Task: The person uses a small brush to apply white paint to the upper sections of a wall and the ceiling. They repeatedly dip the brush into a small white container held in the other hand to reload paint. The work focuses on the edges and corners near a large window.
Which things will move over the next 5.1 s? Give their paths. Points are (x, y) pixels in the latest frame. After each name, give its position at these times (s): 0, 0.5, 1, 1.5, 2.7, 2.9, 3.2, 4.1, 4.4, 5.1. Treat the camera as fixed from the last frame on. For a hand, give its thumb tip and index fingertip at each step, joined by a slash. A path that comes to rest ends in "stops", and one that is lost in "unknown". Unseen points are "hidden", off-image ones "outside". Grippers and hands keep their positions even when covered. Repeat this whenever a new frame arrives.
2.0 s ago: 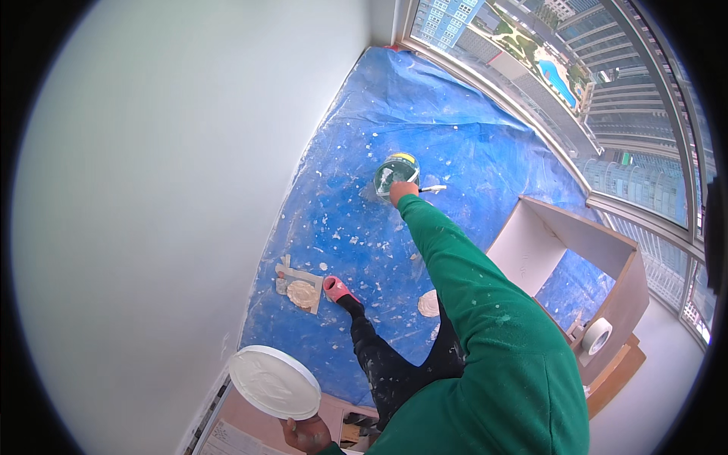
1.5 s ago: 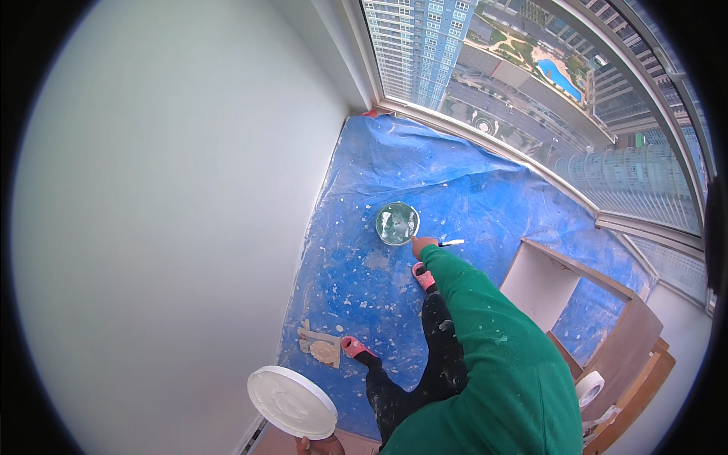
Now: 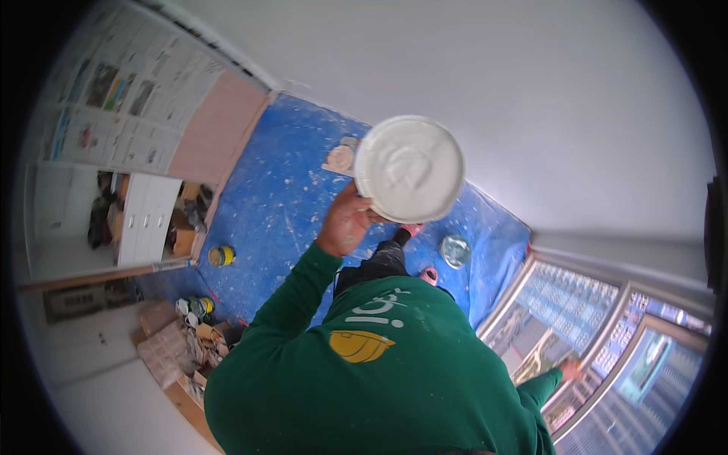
white round paint lid: (409, 168) (405, 193) (447, 155) (457, 180) (534, 192) (564, 200) (589, 208) (572, 206) (571, 209) (566, 206)
small paintbrush with black and yellow handle: (577, 369) (566, 362) (571, 353) (563, 367) (535, 407) (529, 406) (520, 409) (642, 383) (644, 307) (615, 265)
left hand: (366, 199)/(380, 173) (372, 224)/(387, 188) (411, 182)/(428, 166) (413, 201)/(431, 175) (460, 163)/(496, 142) (475, 169)/(514, 145) (501, 146)/(542, 140) (500, 157)/(536, 159) (500, 175)/(533, 169) (503, 179)/(532, 169)
right hand: (570, 367)/(573, 364) (565, 355)/(572, 371) (567, 348)/(577, 365) (567, 357)/(573, 372) (538, 399)/(539, 418) (533, 398)/(535, 416) (517, 399)/(526, 415) (649, 390)/(633, 381) (630, 333)/(641, 322) (593, 291)/(603, 286)

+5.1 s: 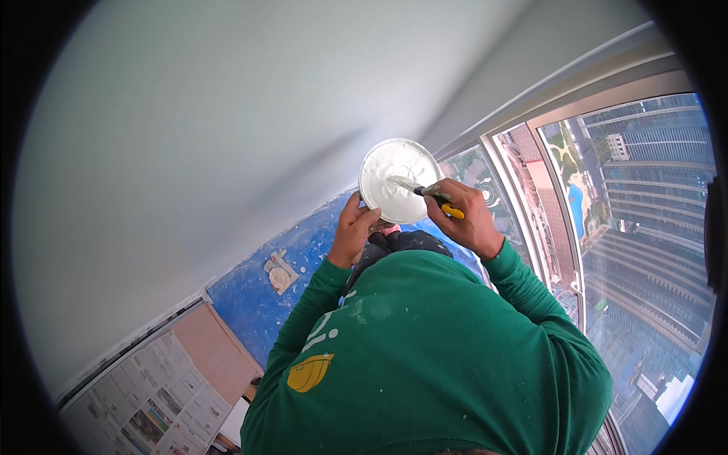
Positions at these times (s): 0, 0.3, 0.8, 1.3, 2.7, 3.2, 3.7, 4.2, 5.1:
small paintbrush with black and yellow handle: (425, 193) (427, 197) (431, 184) (464, 167) (581, 28) hidden hidden hidden hidden
left hand: (377, 209)/(377, 188) (375, 208)/(378, 188) (375, 207)/(378, 187) (372, 208)/(377, 185) (333, 224)/(331, 202) (315, 292)/(305, 272) (318, 305)/(307, 288) (326, 316)/(313, 301) (331, 324)/(316, 311)
right hand: (428, 208)/(430, 202) (437, 208)/(435, 202) (443, 195)/(439, 186) (480, 156)/(472, 164) (600, 38)/(593, 28) unknown

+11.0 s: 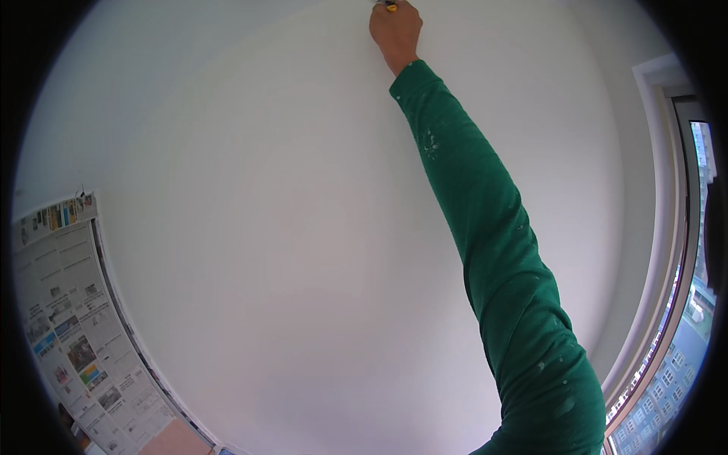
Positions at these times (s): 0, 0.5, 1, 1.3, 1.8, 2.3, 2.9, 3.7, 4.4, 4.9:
small paintbrush with black and yellow handle: (389, 6) (336, 17) (354, 21) (305, 39) (457, 378) (456, 449) outside outside outside (323, 81)
right hand: (375, 5)/outside (338, 14)/(345, 6) (354, 16)/(365, 7) (296, 48)/(300, 39) (466, 383)/(460, 376) (467, 454)/(460, 450) outside outside outside (318, 96)/(328, 74)

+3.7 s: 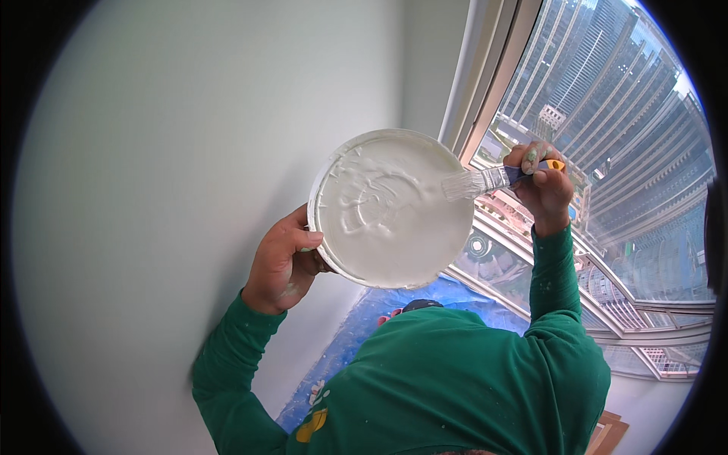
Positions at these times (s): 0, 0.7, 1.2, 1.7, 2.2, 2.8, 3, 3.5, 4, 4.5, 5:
white round paint lid: (391, 208) (390, 190) (369, 196) (354, 210) (355, 206) (356, 209) (356, 209) (352, 219) (343, 226) (347, 214) (353, 209)
small paintbrush with black and yellow handle: (510, 175) (516, 37) hidden hidden hidden hidden hidden hidden hidden hidden hidden
left hand: (316, 229)/(339, 202) (323, 213)/(350, 192) (318, 213)/(342, 197) (321, 217)/(337, 207) (319, 219)/(338, 202) (321, 220)/(338, 202) (321, 221)/(338, 202) (324, 221)/(342, 207) (317, 212)/(333, 200) stops
right hand: (539, 174)/(527, 165) (558, 61)/(536, 42) unknown

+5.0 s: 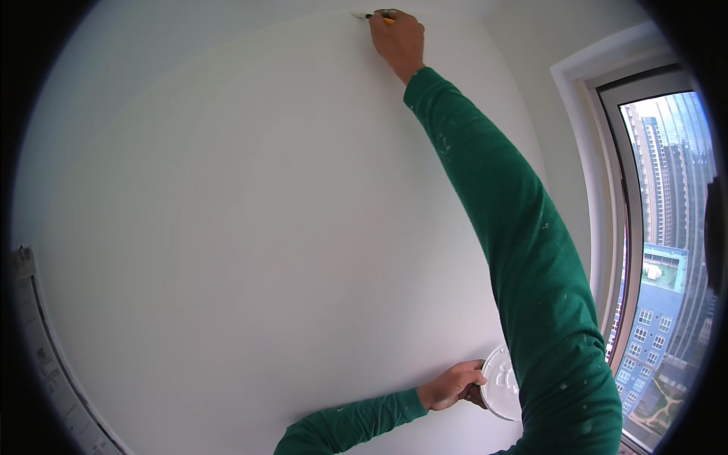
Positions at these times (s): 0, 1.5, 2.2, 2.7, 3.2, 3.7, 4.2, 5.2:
white round paint lid: (503, 382) (497, 388) (515, 381) (520, 377) (518, 387) (518, 389) (518, 386) (512, 388)
small paintbrush with black and yellow handle: (374, 17) (305, 29) (524, 116) (574, 369) (560, 364) (552, 369) (557, 360) (511, 65)
right hand: (376, 14)/(381, 15) (304, 32)/(311, 32) (536, 120)/(526, 112) (585, 377)/(580, 369) (572, 370)/(572, 354) (572, 363)/(567, 354) (572, 355)/(568, 353) (521, 70)/(513, 65)

